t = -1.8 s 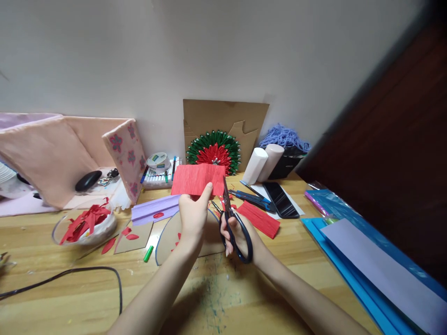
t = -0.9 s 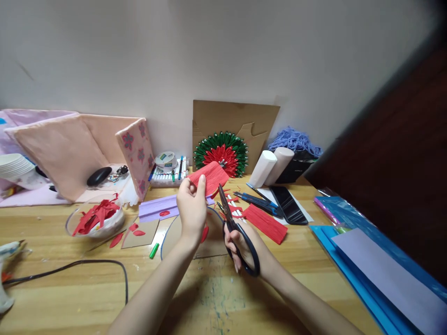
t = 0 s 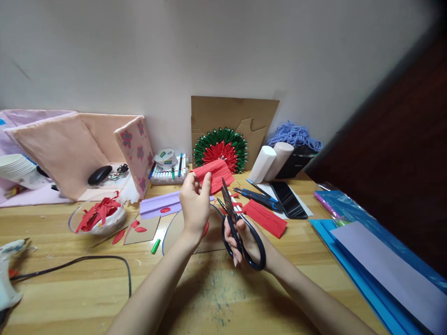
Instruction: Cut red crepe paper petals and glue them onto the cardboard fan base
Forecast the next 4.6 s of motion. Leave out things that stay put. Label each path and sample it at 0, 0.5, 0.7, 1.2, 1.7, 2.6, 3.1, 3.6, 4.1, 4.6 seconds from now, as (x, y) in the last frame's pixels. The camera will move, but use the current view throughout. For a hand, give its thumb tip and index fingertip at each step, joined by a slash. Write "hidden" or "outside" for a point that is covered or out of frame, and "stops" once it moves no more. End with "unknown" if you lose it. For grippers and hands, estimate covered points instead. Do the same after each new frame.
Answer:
red crepe paper sheet: (214, 175) (213, 180) (211, 184) (214, 192) (206, 198) (220, 194) (223, 192) (223, 193) (223, 196) (225, 199)
left hand: (211, 174)/(204, 189) (208, 170)/(206, 178) (207, 173)/(205, 180) (213, 180)/(209, 187) (201, 169)/(202, 180) (226, 185)/(217, 200) (228, 189)/(220, 203) (223, 186)/(217, 201) (222, 189)/(216, 201) (222, 191)/(216, 202)
right hand: (239, 220)/(220, 232) (231, 225)/(227, 236) (236, 231)/(228, 243) (242, 231)/(225, 248) (236, 235)/(229, 248) (253, 215)/(226, 238) (250, 220)/(228, 236) (246, 225)/(232, 236) (250, 224)/(228, 236) (238, 222)/(229, 234)

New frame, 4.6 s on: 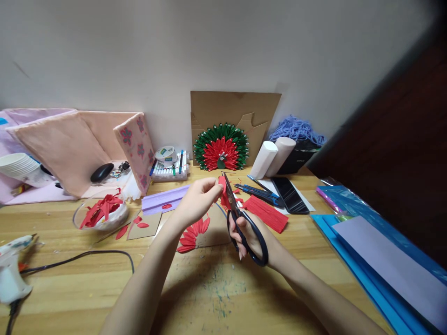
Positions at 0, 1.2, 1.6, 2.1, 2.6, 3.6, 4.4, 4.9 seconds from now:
black-handled scissors: (237, 217) (265, 191) (275, 190) (254, 197) (239, 209) (239, 210) (238, 215) (238, 214)
red crepe paper sheet: (225, 195) (230, 205) (222, 207) stops
small red crepe paper petal: hidden hidden (238, 192) (232, 186) (226, 182) (224, 180) stops
left hand: (222, 187)/(216, 198) (230, 198)/(228, 206) (241, 194)/(235, 197) (237, 186)/(231, 192) (231, 183)/(227, 190) (228, 181)/(224, 187) (231, 180)/(227, 183) (232, 180)/(229, 184)
right hand: (238, 217)/(230, 229) (241, 192)/(246, 200) (243, 195)/(252, 196) (266, 189)/(240, 205) (255, 209)/(231, 224) (240, 215)/(233, 223) (252, 215)/(225, 226) (245, 216)/(227, 227)

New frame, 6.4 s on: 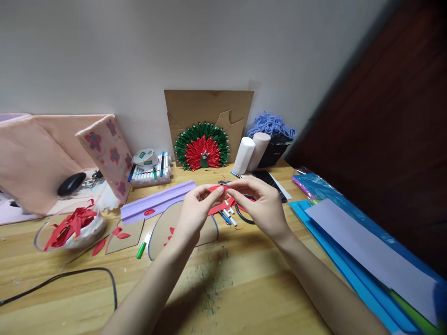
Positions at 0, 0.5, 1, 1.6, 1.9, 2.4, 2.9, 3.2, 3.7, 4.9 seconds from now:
small red crepe paper petal: (220, 188) (224, 190) (225, 193) (228, 195) (230, 195) (231, 197) (231, 201) (230, 203) (230, 204) (235, 201)
left hand: (227, 188)/(227, 190) (229, 189)/(228, 189) (227, 193)/(229, 192) (229, 194)/(230, 196) (231, 195)/(233, 197) (233, 197)/(239, 193) (232, 201)/(234, 202) (230, 203)/(233, 208) (230, 211)/(229, 216) (238, 201)/(239, 206)
right hand: (229, 192)/(228, 187) (233, 192)/(230, 191) (233, 195)/(232, 194) (235, 198)/(231, 195) (238, 199)/(232, 197) (237, 196)/(234, 197) (237, 201)/(232, 201) (236, 207)/(230, 207) (236, 208)/(230, 207) (242, 203)/(240, 204)

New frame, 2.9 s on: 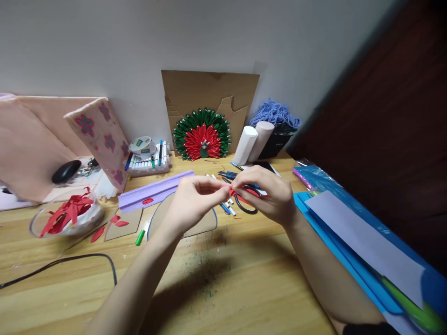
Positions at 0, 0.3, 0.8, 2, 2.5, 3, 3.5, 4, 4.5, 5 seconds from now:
left hand: (233, 190)/(234, 191) (231, 192)/(233, 197) (231, 200)/(229, 205) (240, 189)/(240, 195) (237, 188)/(237, 191) (236, 192)/(237, 194) (232, 190)/(233, 197) (230, 190)/(231, 198) (231, 193)/(235, 185) (234, 198)/(244, 191)
right hand: (237, 190)/(233, 189) (237, 196)/(231, 196) (237, 197)/(231, 196) (244, 192)/(242, 192) (241, 194)/(240, 189) (240, 190)/(241, 190) (240, 195)/(231, 195) (237, 195)/(231, 193) (239, 191)/(240, 189) (242, 192)/(243, 189)

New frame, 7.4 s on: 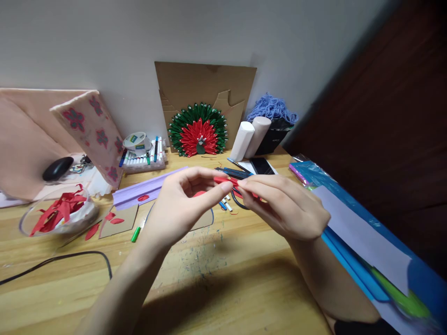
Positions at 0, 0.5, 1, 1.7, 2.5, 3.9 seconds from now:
left hand: (233, 185)/(230, 179) (221, 178)/(219, 180) (220, 190)/(226, 189) (214, 190)/(219, 195) (225, 184)/(223, 184) (226, 177)/(223, 182)
right hand: (242, 193)/(234, 191) (237, 188)/(232, 189) (234, 194)/(231, 190) (237, 198)/(230, 197) (241, 192)/(240, 191) (230, 184)/(230, 183)

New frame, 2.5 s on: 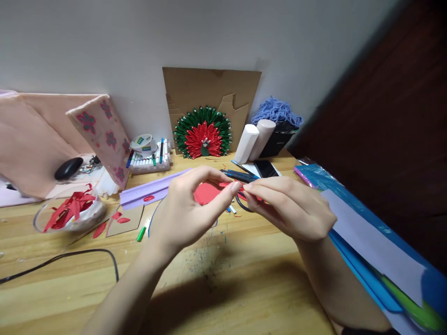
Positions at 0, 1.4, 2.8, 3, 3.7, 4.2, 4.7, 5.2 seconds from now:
red crepe paper sheet: (207, 193) (207, 193) (207, 193) (203, 194) (231, 176) (235, 177) stops
small red crepe paper petal: (239, 187) (231, 181) (200, 168) (170, 159) (187, 190) (196, 197) (194, 210) (195, 209)
left hand: (231, 185)/(229, 185) (232, 179)/(229, 184) (211, 171)/(208, 177) (182, 160)/(178, 166) (193, 197)/(190, 201) (197, 207)/(194, 210) (180, 198)/(180, 199) (177, 196)/(177, 196)
right hand: (246, 194)/(246, 193) (235, 186)/(235, 185) (223, 191)/(220, 184) (212, 204)/(207, 199) (228, 182)/(225, 182) (192, 201)/(194, 198) (195, 207)/(198, 206) (197, 208)/(199, 206)

